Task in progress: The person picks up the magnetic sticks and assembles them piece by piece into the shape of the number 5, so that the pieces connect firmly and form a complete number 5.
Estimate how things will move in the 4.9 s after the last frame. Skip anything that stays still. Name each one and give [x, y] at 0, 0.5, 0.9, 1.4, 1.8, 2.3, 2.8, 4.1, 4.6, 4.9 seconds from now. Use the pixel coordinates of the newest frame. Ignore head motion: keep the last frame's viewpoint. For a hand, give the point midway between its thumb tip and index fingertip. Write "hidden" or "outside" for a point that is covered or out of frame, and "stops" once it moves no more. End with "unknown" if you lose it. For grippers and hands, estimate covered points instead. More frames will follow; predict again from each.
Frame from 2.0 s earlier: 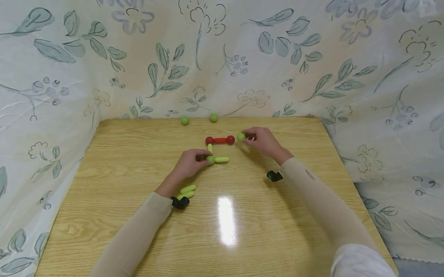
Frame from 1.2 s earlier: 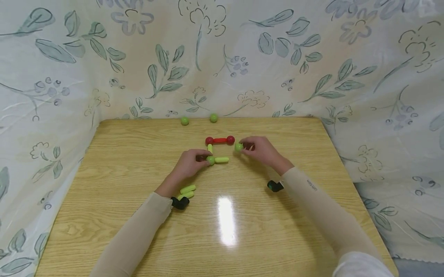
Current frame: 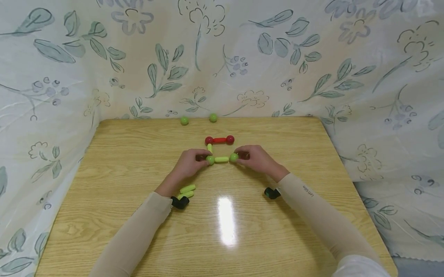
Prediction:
left hand: [213, 159] [213, 159] [213, 159] [212, 158] [212, 157] [212, 157] [211, 156] [211, 158] [203, 157] [194, 167]

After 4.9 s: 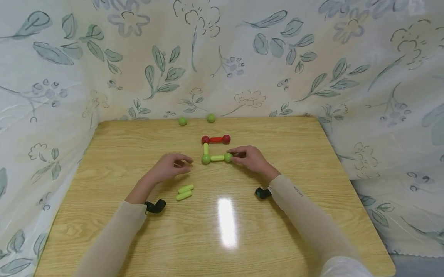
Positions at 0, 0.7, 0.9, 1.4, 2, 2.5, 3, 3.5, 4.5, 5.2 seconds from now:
light green magnetic stick: [186, 189] [186, 189] [186, 189] [186, 189] [188, 188] [192, 185] [204, 182] [215, 177] [229, 172] [230, 170]
left hand: [192, 166] [185, 183] [185, 185] [185, 188] [189, 190] [192, 186] [206, 183] [217, 178] [230, 174] [233, 171]

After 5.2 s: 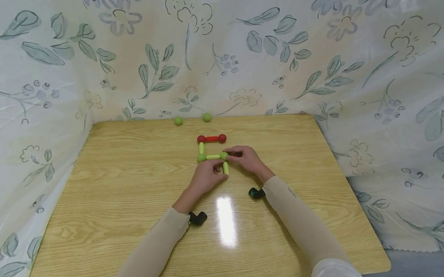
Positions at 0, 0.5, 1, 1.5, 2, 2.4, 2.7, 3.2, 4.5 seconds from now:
left hand: [228, 169] [228, 168] [229, 168] [229, 168] [227, 168] [227, 168] [227, 168] [225, 167] [174, 122]

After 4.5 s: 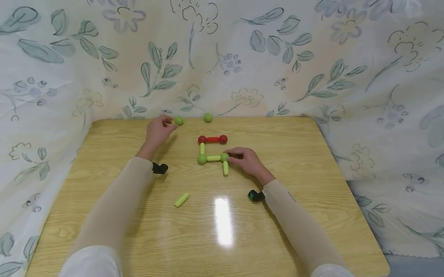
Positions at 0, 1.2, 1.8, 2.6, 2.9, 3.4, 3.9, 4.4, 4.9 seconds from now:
green magnetic ball: [179, 121] hidden [173, 123] [175, 128] [177, 131] [177, 136] [175, 144] [176, 152] [197, 165]
left hand: [175, 122] [181, 117] [181, 124] [178, 127] [178, 130] [178, 136] [177, 145] [177, 152] [197, 165]

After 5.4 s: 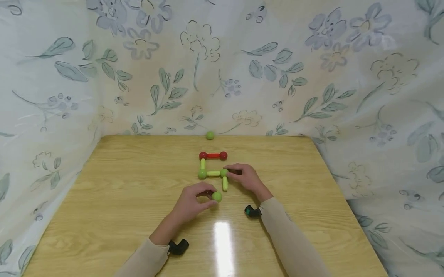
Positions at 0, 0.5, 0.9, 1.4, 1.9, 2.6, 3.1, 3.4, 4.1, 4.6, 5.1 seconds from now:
green magnetic ball: [216, 197] [220, 201] [221, 197] [224, 200] [224, 200] [225, 200] [226, 198] [226, 196] stops
left hand: [219, 200] [222, 204] [223, 201] [226, 203] [227, 202] [227, 202] [228, 201] [227, 199] stops
right hand: [226, 172] [226, 172] [227, 172] [227, 172] [227, 171] [226, 173] [227, 174] [226, 173] [227, 172] [235, 181] [230, 193]

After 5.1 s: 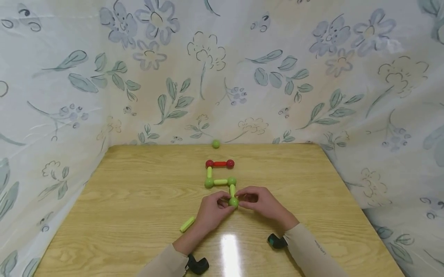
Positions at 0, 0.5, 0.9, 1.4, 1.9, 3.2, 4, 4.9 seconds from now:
left hand: [236, 204] [236, 205] [236, 205] [236, 204] [232, 203] [181, 206] [188, 224] [192, 219]

